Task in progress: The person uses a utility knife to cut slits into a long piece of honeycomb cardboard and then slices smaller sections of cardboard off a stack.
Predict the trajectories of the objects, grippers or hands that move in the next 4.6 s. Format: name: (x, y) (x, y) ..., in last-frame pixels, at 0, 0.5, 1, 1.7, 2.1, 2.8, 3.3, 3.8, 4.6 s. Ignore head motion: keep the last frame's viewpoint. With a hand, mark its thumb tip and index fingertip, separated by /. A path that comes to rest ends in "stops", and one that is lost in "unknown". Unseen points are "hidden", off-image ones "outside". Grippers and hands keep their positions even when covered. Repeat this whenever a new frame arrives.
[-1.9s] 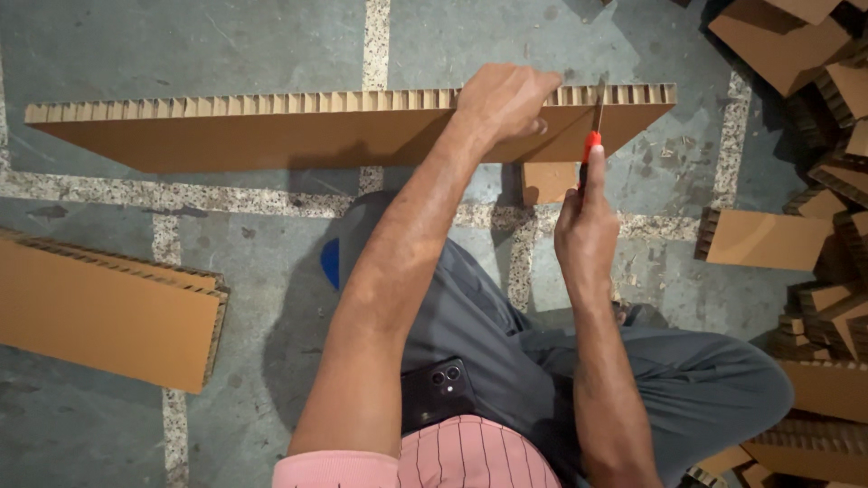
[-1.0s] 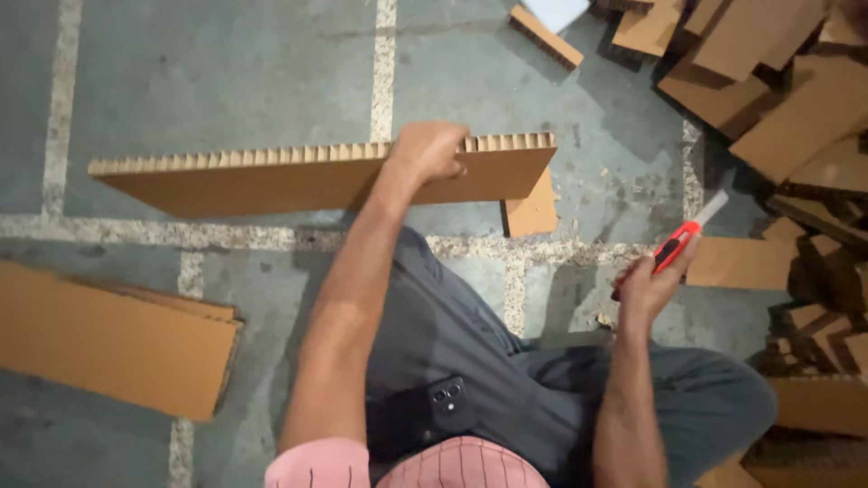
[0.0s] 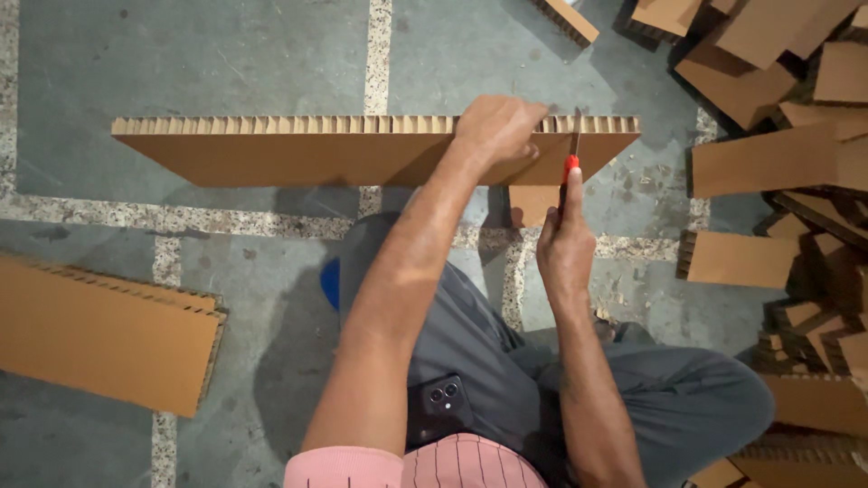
red utility knife: (572, 164) (543, 199) (701, 228) (579, 164) (586, 152) (689, 232) (574, 164) (574, 151) (753, 229)
honeycomb cardboard strip: (376, 149) (382, 152) (359, 152) (419, 146) (427, 141) (365, 141) (439, 144) (448, 140) (423, 142)
left hand: (533, 151)/(540, 113) (532, 153)/(541, 120) (482, 151)/(483, 122) (546, 149)/(545, 121) (552, 145)/(549, 119) (488, 149)/(486, 125) (535, 143)/(535, 113) (539, 142)/(539, 109) (467, 139)/(466, 110)
right hand: (554, 211)/(582, 167) (539, 238)/(550, 196) (661, 240)/(713, 214) (561, 212)/(588, 169) (566, 203)/(595, 157) (667, 232)/(657, 237) (559, 212)/(587, 167) (559, 201)/(585, 156) (707, 243)/(755, 231)

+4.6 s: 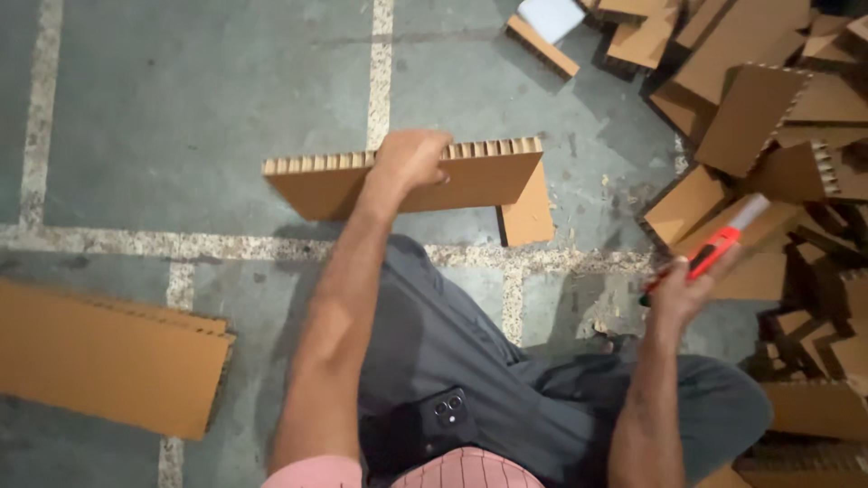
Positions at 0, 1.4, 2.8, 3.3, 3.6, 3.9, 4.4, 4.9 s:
red utility knife: (713, 251) (538, 193) (552, 178) (547, 172) (510, 216) (622, 216) (568, 203) (552, 179)
honeycomb cardboard strip: (407, 180) (467, 176) (497, 166) (500, 169) (499, 164) (471, 173) (532, 174) (531, 169)
left hand: (448, 176)/(446, 150) (505, 177)/(505, 150) (500, 167)/(504, 143) (503, 164)/(509, 140) (503, 161)/(508, 139) (507, 174)/(509, 150) (511, 180)/(511, 152) (511, 168)/(525, 136)
right hand: (675, 265)/(716, 253) (533, 237)/(535, 214) (538, 224)/(562, 181) (535, 217)/(557, 173) (510, 248)/(516, 209) (606, 228)/(611, 226) (552, 245)/(582, 205) (539, 223)/(563, 178)

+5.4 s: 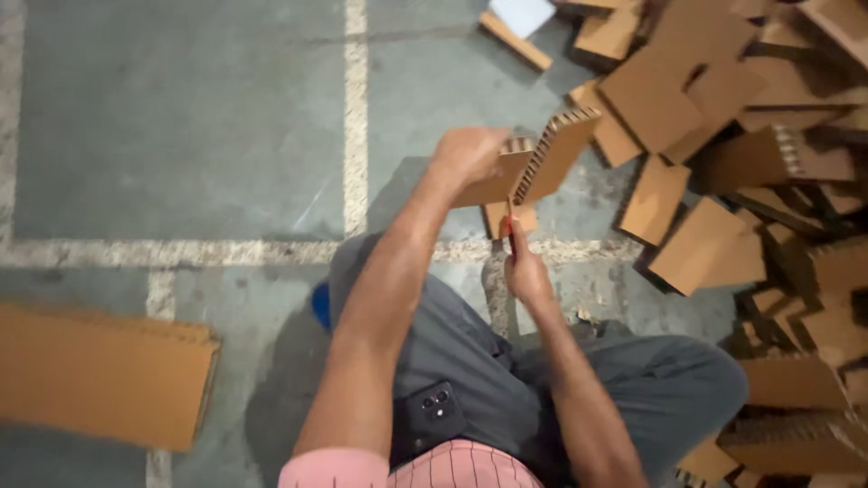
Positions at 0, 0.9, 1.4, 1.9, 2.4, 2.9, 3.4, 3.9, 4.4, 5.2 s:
red utility knife: (511, 225) (538, 195) (531, 187) (497, 230) (625, 290) (591, 260) (559, 233) (578, 232) (553, 209) (544, 191)
honeycomb cardboard strip: (491, 174) (535, 177) (538, 174) (505, 177) (430, 196) (258, 481) (265, 385) hidden hidden hidden
honeycomb cardboard strip: (103, 378) (103, 378) (103, 378) (103, 378) (103, 378) (103, 378) (103, 378) (103, 378) outside (185, 199)
left hand: (493, 168)/(505, 139) (512, 174)/(512, 146) (515, 171)/(513, 143) (512, 168)/(510, 143) (424, 184)/(415, 154) (226, 418)/(229, 421) (252, 329)/(247, 324) (324, 246)/(253, 217) (193, 389)/(199, 393) (469, 314)/(459, 286)
right hand: (516, 255)/(519, 214) (524, 235)/(550, 195) (519, 230)/(540, 186) (500, 255)/(502, 214) (596, 225)/(617, 201) (523, 243)/(535, 218) (546, 255)/(563, 227) (562, 253)/(579, 227) (500, 250)/(512, 218) (522, 247)/(525, 211)

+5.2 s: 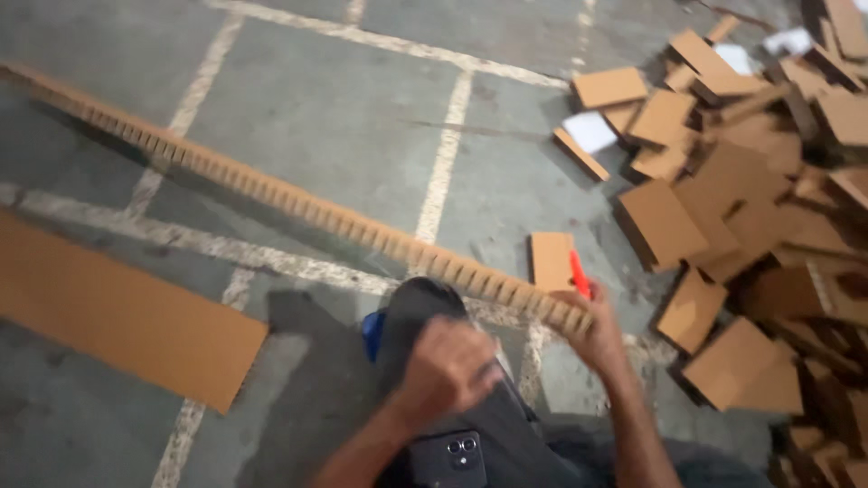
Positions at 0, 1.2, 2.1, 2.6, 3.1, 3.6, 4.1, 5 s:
red utility knife: (579, 275) (617, 305) (595, 259) (560, 312) (602, 272) (595, 258) (555, 310) (588, 263)
honeycomb cardboard strip: (292, 210) (392, 231) (394, 221) (361, 216) (388, 220) (398, 213) (385, 220) (390, 212)
left hand: (499, 361)/(495, 332) (533, 248)/(526, 228) (544, 248)/(538, 225) (532, 247)/(532, 223) (559, 249)/(555, 229) stops
right hand: (552, 321)/(560, 289) (598, 323)/(627, 299) (579, 295)/(601, 262) (565, 334)/(578, 301) (585, 305)/(612, 275) (579, 294)/(604, 260) (556, 340)/(563, 303) (572, 297)/(596, 262)

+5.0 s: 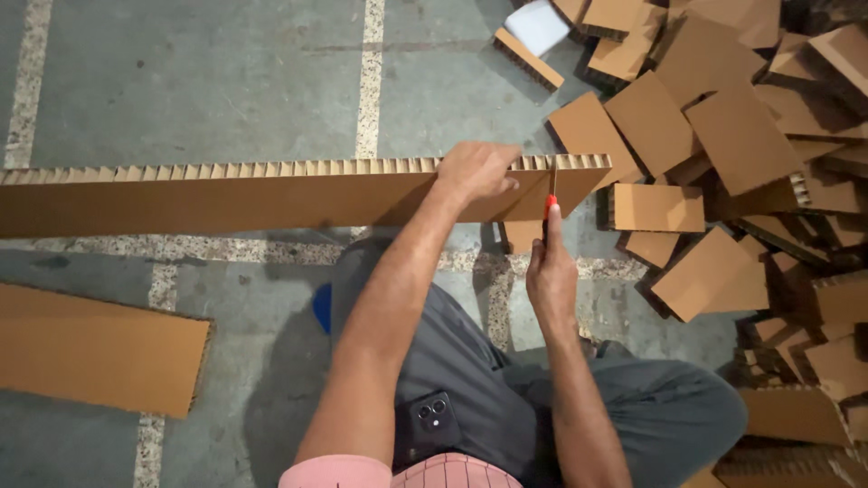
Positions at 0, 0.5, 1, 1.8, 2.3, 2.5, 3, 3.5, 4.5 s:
red utility knife: (551, 203) (521, 258) (602, 235) (560, 196) (659, 246) (699, 245) (559, 199) (531, 192) (613, 217)
honeycomb cardboard strip: (305, 194) (282, 212) (278, 203) (315, 192) (280, 195) (300, 192) (312, 193) (347, 201) (317, 191)
left hand: (514, 187)/(506, 162) (516, 191)/(511, 168) (502, 194)/(494, 169) (525, 184)/(517, 162) (475, 178)/(475, 160) (476, 188)/(472, 161) (514, 186)/(507, 162) (494, 182)/(481, 163) (484, 187)/(478, 165)
right hand: (537, 242)/(559, 203) (525, 279)/(528, 239) (585, 255)/(621, 223) (546, 239)/(568, 201) (631, 249)/(647, 239) (663, 257)/(669, 254) (545, 240)/(567, 200) (534, 220)/(540, 194) (591, 246)/(631, 215)

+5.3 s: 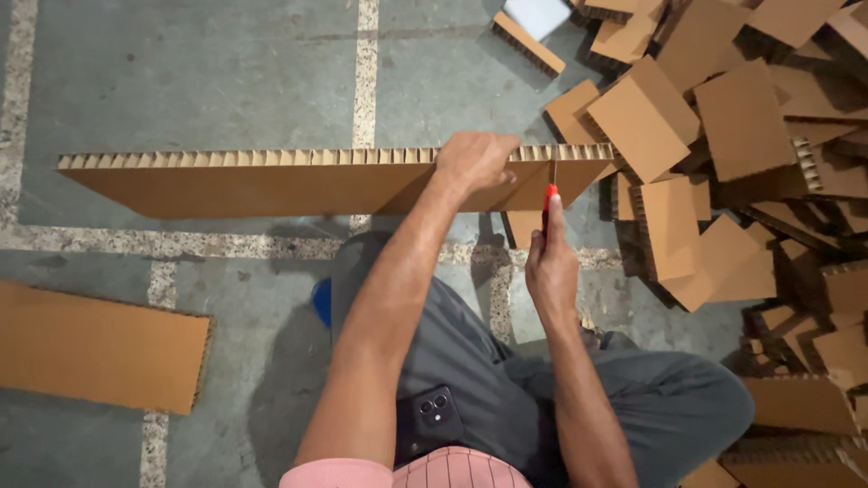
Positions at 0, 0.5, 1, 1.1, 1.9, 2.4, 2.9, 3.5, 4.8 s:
red utility knife: (551, 194) (526, 220) (675, 239) (622, 223) (556, 182) (522, 223) (572, 206) (552, 185) (565, 191)
honeycomb cardboard strip: (339, 182) (337, 185) (324, 181) (355, 175) (380, 176) (358, 166) (400, 172) (405, 175) (436, 169)
left hand: (511, 179)/(505, 152) (508, 179)/(502, 155) (470, 179)/(467, 154) (495, 178)/(489, 152) (522, 176)/(516, 150) (516, 171)/(515, 144) (515, 175)/(512, 150) (521, 172)/(516, 150) (521, 172)/(521, 147)
right hand: (536, 232)/(561, 193) (524, 257)/(534, 217) (638, 250)/(688, 228) (601, 246)/(645, 215) (543, 225)/(565, 183) (530, 259)/(534, 220) (558, 237)/(590, 201) (540, 226)/(562, 185) (550, 233)/(578, 192)

